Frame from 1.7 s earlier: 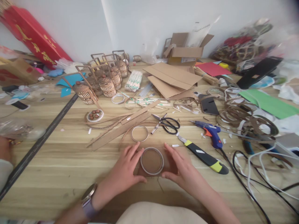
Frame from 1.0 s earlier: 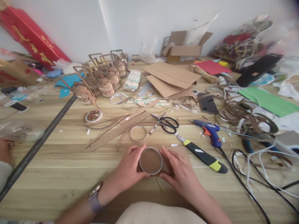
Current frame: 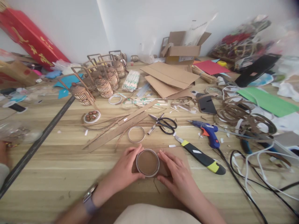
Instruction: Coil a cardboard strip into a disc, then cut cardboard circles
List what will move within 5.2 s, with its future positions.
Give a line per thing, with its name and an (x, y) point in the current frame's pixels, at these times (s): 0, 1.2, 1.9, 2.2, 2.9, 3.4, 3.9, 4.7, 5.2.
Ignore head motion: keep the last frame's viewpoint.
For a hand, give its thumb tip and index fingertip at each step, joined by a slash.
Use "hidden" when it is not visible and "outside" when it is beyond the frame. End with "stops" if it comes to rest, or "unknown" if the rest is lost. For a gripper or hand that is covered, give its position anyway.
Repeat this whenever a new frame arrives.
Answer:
pen with black tip: (155, 124) (155, 124) (155, 124) (155, 124) (171, 127) (190, 131) (171, 162) (190, 162) (168, 161)
left hand: (142, 176)/(143, 144) (143, 177)/(147, 150) (150, 176)/(149, 152) (151, 174)/(150, 153) (150, 175)/(150, 155) (152, 175)/(151, 154) (152, 175)/(152, 153) (149, 174)/(144, 142) (149, 175)/(142, 141)
right hand: (163, 173)/(157, 153) (162, 171)/(156, 162) (162, 171)/(156, 162) (161, 171)/(156, 162) (150, 126)/(150, 127) (186, 128)/(192, 133) (163, 164)/(159, 163) (178, 158)/(173, 153) (159, 160)/(157, 162)

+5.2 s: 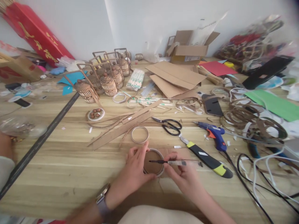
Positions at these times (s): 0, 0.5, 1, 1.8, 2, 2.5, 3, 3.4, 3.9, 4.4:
pen with black tip: (175, 162) (164, 160) (163, 158) (168, 163) (167, 164) (168, 164) (168, 165) (165, 165) (164, 162) (167, 152)
right hand: (165, 161)/(163, 163) (158, 163)/(153, 162) (157, 159)/(152, 160) (159, 161)/(155, 161) (158, 162)/(153, 162) (159, 164)/(154, 164) (159, 166)/(155, 166) (157, 165)/(154, 166) (156, 165)/(153, 165) (163, 159)/(161, 163)

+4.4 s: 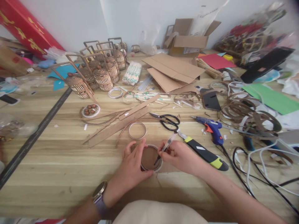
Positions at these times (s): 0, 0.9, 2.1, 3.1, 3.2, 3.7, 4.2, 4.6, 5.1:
pen with black tip: (165, 148) (156, 145) (165, 156) (182, 152) (174, 150) (160, 147) (159, 145) (165, 155) (167, 157)
right hand: (161, 155)/(160, 159) (157, 151)/(159, 157) (157, 158)/(152, 159) (168, 155)/(167, 159) (166, 155)/(164, 158) (160, 154)/(160, 159) (153, 149)/(150, 150) (159, 157)/(155, 158) (155, 155)/(152, 156)

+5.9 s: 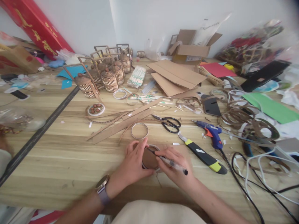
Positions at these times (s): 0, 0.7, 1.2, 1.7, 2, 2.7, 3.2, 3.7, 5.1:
wide pale ring: (152, 159) (152, 158) (152, 158) (152, 158) (151, 158) (169, 159) (163, 160) stops
pen with black tip: (167, 161) (166, 159) (160, 144) (168, 166) (167, 169) (187, 173) (180, 173) (200, 172) (191, 168)
small rectangular cardboard sheet: (158, 159) (158, 159) (158, 159) (158, 159) (158, 159) (155, 158) (149, 159) (156, 160) (156, 160)
left hand: (152, 170)/(147, 138) (152, 169)/(147, 138) (154, 171)/(148, 138) (154, 171)/(149, 140) (148, 160)/(146, 141) (143, 171)/(149, 144) (139, 172)/(146, 145) (160, 176)/(165, 145) (159, 172)/(162, 143)
right hand: (159, 156)/(155, 157) (157, 160)/(155, 163) (160, 149)/(163, 154) (165, 163)/(159, 167) (166, 168)/(163, 174) (187, 171)/(179, 179) (178, 171)/(172, 178) (195, 171)/(190, 175) (182, 167)/(179, 163)

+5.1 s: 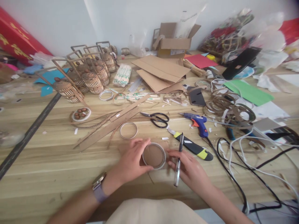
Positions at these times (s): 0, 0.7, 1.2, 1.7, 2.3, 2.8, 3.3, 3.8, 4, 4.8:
pen with black tip: (179, 160) (192, 161) (169, 154) (174, 156) (168, 166) (177, 165) (188, 165) (168, 160) (167, 164) (172, 161)
left hand: (150, 168)/(151, 140) (154, 169)/(152, 135) (155, 170)/(152, 134) (155, 170)/(152, 134) (156, 168)/(152, 134) (156, 170)/(152, 134) (154, 169)/(153, 134) stops
right hand: (171, 160)/(168, 157) (180, 156)/(169, 151) (159, 151)/(155, 153) (163, 152)/(158, 151) (156, 160)/(151, 161) (169, 159)/(162, 157) (173, 156)/(168, 151) (157, 157)/(152, 155) (156, 160)/(151, 158) (161, 158)/(157, 161)

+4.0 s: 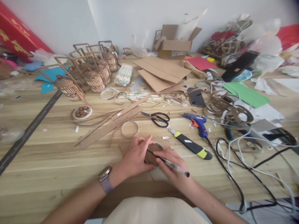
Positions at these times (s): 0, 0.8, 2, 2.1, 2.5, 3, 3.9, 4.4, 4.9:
pen with black tip: (168, 162) (173, 159) (166, 148) (167, 146) (175, 160) (174, 160) (163, 146) (154, 140) (172, 152)
left hand: (155, 167)/(154, 134) (154, 167)/(154, 135) (155, 169)/(155, 137) (155, 169)/(155, 137) (155, 168)/(156, 137) (156, 166)/(155, 136) (157, 168)/(156, 136) (157, 168)/(155, 142) (157, 167)/(154, 134)
right hand: (157, 158)/(153, 156) (162, 156)/(159, 160) (158, 148)/(162, 157) (161, 147)/(166, 156) (168, 155)/(164, 156) (167, 156)/(163, 154) (156, 149)/(160, 158) (152, 144)/(156, 148) (164, 152)/(161, 153)

